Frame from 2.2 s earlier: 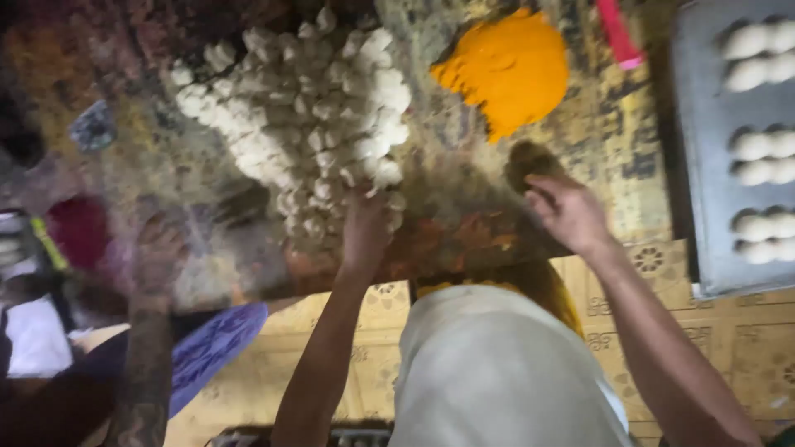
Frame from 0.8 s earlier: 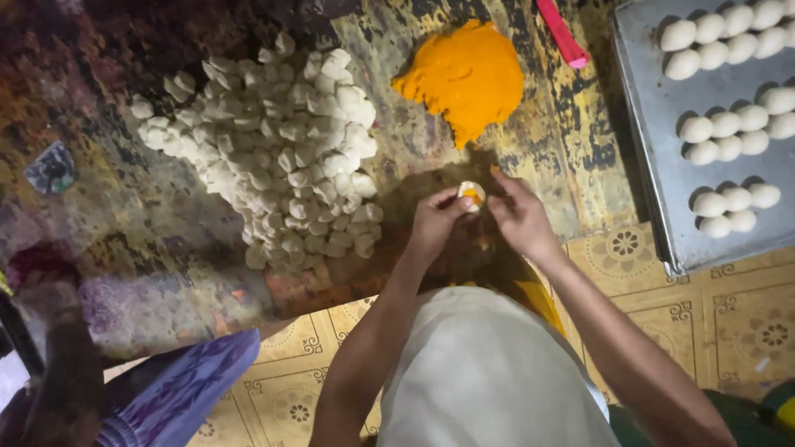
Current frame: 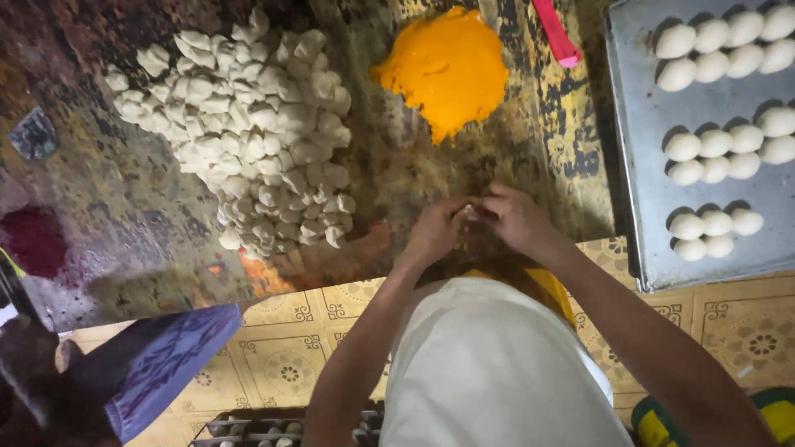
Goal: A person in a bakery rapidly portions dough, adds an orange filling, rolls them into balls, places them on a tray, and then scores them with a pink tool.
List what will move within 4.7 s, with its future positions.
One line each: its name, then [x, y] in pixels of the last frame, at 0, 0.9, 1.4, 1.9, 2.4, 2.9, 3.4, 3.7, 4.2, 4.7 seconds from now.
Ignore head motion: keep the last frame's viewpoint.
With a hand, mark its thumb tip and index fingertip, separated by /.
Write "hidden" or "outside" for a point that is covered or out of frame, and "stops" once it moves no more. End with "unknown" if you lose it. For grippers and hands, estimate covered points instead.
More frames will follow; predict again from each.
white dough piece: [468, 214] [494, 220] [762, 255] [753, 254] [745, 253] stops
white dough piece: hidden hidden hidden hidden [379, 232] [436, 230] [422, 209] [430, 234] [478, 213] [517, 218]
pinch of orange filling: hidden hidden hidden hidden hidden hidden [431, 192] [448, 220] hidden hidden
left hand: [466, 212]/[472, 203] [490, 214]/[487, 186] [572, 231]/[572, 221] [377, 224]/[377, 214] [389, 227]/[385, 215] [440, 229]/[435, 214] [431, 197]/[428, 189] [453, 222]/[447, 206] [473, 213]/[475, 196] [486, 228]/[487, 199]
right hand: [480, 219]/[474, 211] [508, 226]/[513, 205] [792, 255]/outside unknown

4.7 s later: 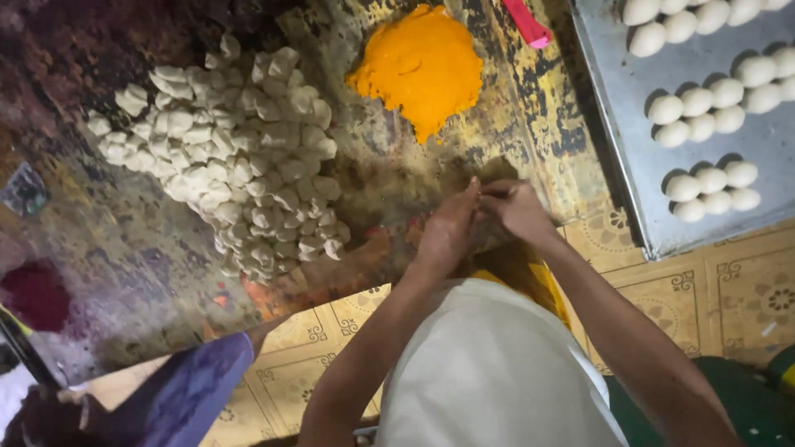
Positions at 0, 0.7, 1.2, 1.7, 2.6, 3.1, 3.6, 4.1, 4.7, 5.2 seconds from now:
white dough piece: [488, 199] [519, 204] hidden hidden [782, 151] stops
white dough piece: hidden hidden hidden hidden [418, 196] [397, 180] [377, 185] [465, 184] [483, 194] [484, 218]
white dough piece: hidden hidden hidden hidden [434, 205] [422, 195] stops
pinch of orange filling: hidden hidden hidden hidden [442, 183] [431, 208] [418, 197] [468, 184] [484, 193] hidden
left hand: [480, 214]/[476, 185] [517, 196]/[511, 177] [502, 206]/[502, 193] [345, 234]/[345, 234] [428, 193]/[417, 183] [402, 188]/[391, 178] [376, 187]/[369, 179] [465, 186]/[459, 175] [478, 202]/[477, 184] [481, 219]/[487, 210]
right hand: [475, 202]/[473, 194] [530, 207]/[536, 186] [749, 128]/[751, 133] [509, 178]/[513, 173] [443, 182]/[444, 176] [435, 215]/[433, 205] [432, 212]/[425, 199] [481, 187]/[480, 161] [488, 211]/[485, 196] [489, 223]/[487, 218]

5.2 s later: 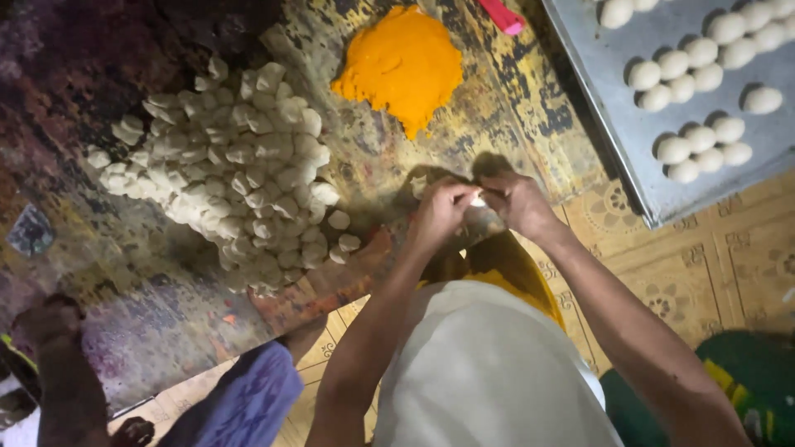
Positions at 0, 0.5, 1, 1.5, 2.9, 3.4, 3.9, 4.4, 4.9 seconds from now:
white dough piece: [477, 199] [471, 192] [556, 190] [777, 117] hidden [771, 124] stops
white dough piece: [419, 185] [419, 185] [419, 185] hidden [437, 154] [448, 186] [456, 186] [474, 180] [462, 185]
pinch of orange filling: hidden hidden hidden hidden [433, 149] [444, 186] hidden hidden hidden
left hand: [475, 200]/[479, 191] [485, 201]/[467, 168] [564, 178]/[553, 159] [515, 154]/[511, 146] [441, 152]/[432, 154] [448, 196]/[442, 178] [450, 182]/[450, 171] [478, 190]/[468, 158] [465, 177]/[455, 152]
right hand: [483, 202]/[480, 198] [481, 194]/[480, 186] [610, 167]/[617, 143] outside [457, 175]/[440, 156] [453, 192]/[445, 175] [463, 187]/[456, 176] [477, 182]/[475, 172] [497, 174]/[495, 157]

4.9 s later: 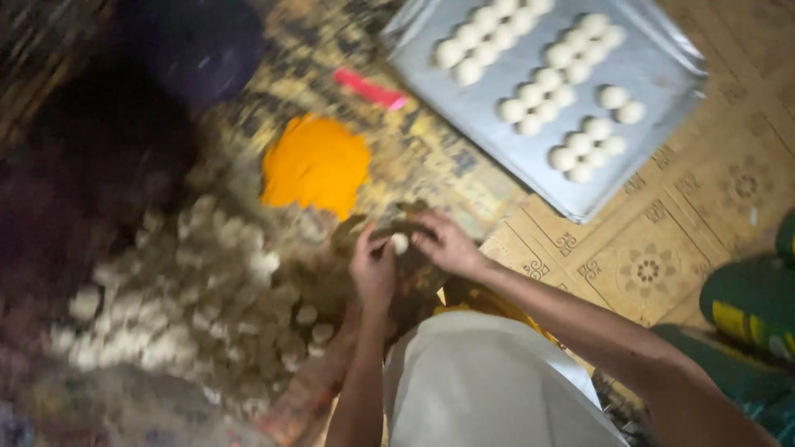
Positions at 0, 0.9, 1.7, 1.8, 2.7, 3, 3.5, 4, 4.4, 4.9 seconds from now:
white dough piece: [399, 243] hidden hidden hidden hidden hidden hidden hidden [631, 82] [631, 82]
white dough piece: hidden hidden [354, 308] [362, 306] [370, 260] [367, 260] [390, 252] [397, 244] [402, 248] [696, 72]
left hand: [392, 242]/[375, 223] [386, 257]/[382, 248] [364, 311]/[350, 295] [374, 304]/[365, 295] [377, 264]/[370, 253] [376, 266]/[363, 251] [388, 252]/[388, 242] [409, 260]/[387, 238] [399, 245]/[384, 228] [490, 188]/[487, 175]
right hand: [412, 236]/[407, 221] [574, 82]/[573, 74] [348, 196]/[341, 175] [348, 188]/[343, 175] [375, 258]/[368, 247] [373, 270]/[361, 256] [401, 252]/[396, 248] [400, 249]/[395, 242] [416, 237]/[410, 220] [672, 87]/[674, 71]

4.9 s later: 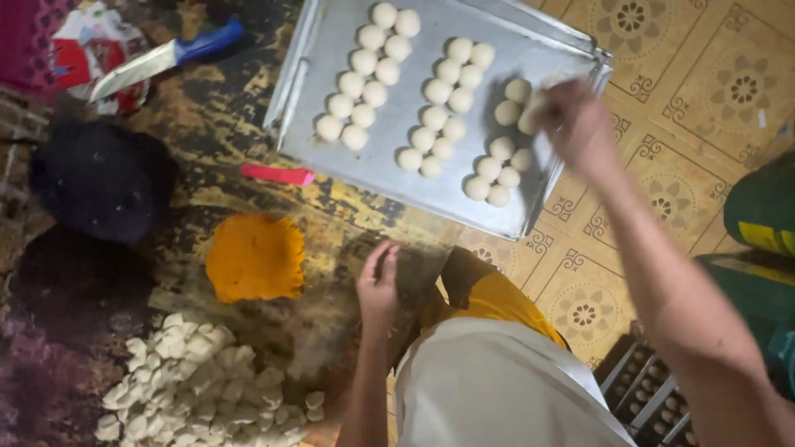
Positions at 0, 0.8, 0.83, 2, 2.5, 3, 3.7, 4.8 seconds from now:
white dough piece: [540, 101] hidden hidden hidden hidden hidden hidden [505, 106]
white dough piece: hidden [297, 417] [298, 417] [325, 333] [314, 344] [315, 333] [348, 317] [389, 258]
pinch of orange filling: hidden hidden hidden [291, 313] [317, 344] [317, 336] hidden hidden
left hand: [394, 258]/[390, 243] [304, 414]/[297, 410] [303, 416]/[295, 410] [328, 338]/[324, 332] [326, 344]/[319, 333] [329, 336]/[316, 325] [345, 320]/[342, 307] [380, 261]/[371, 249]
right hand: [521, 123]/[522, 102] [365, 265]/[361, 258] [356, 285]/[353, 277] [287, 315]/[296, 304] [317, 344]/[309, 336] [322, 340]/[310, 331] [347, 319]/[348, 315] [382, 264]/[378, 249]

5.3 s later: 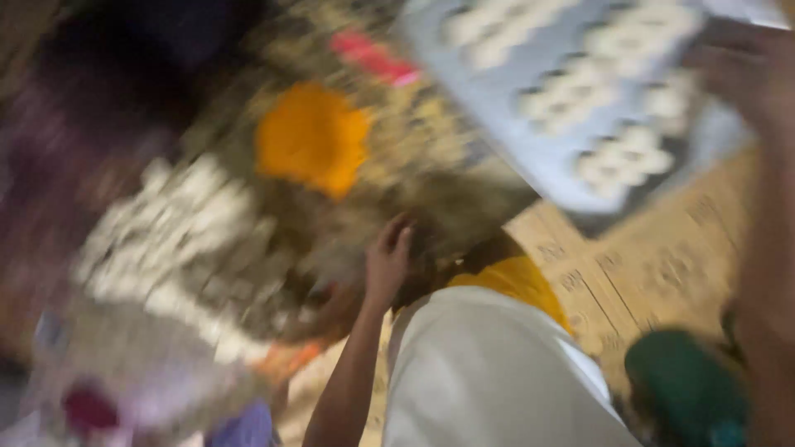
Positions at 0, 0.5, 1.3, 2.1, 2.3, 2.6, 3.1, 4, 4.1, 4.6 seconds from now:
white dough piece: hidden hidden [349, 262] [350, 261] [356, 258] [378, 240] [387, 239] [547, 194] [649, 150] [758, 96]
left hand: [406, 231]/[405, 220] [300, 324]/[293, 320] [350, 264]/[346, 259] [357, 263]/[349, 248] [360, 258]/[356, 245] [379, 246]/[380, 232] [389, 258]/[378, 232] [514, 213]/[515, 187] [555, 202]/[556, 155] [485, 210]/[483, 199]
right hand: [699, 56]/[704, 44] [410, 222]/[400, 210] [333, 206]/[338, 202] [354, 271]/[347, 259] [359, 267]/[347, 253] [392, 246]/[387, 241] [388, 244]/[390, 236] [536, 198]/[539, 187] [634, 157]/[636, 148] [748, 98]/[756, 87]

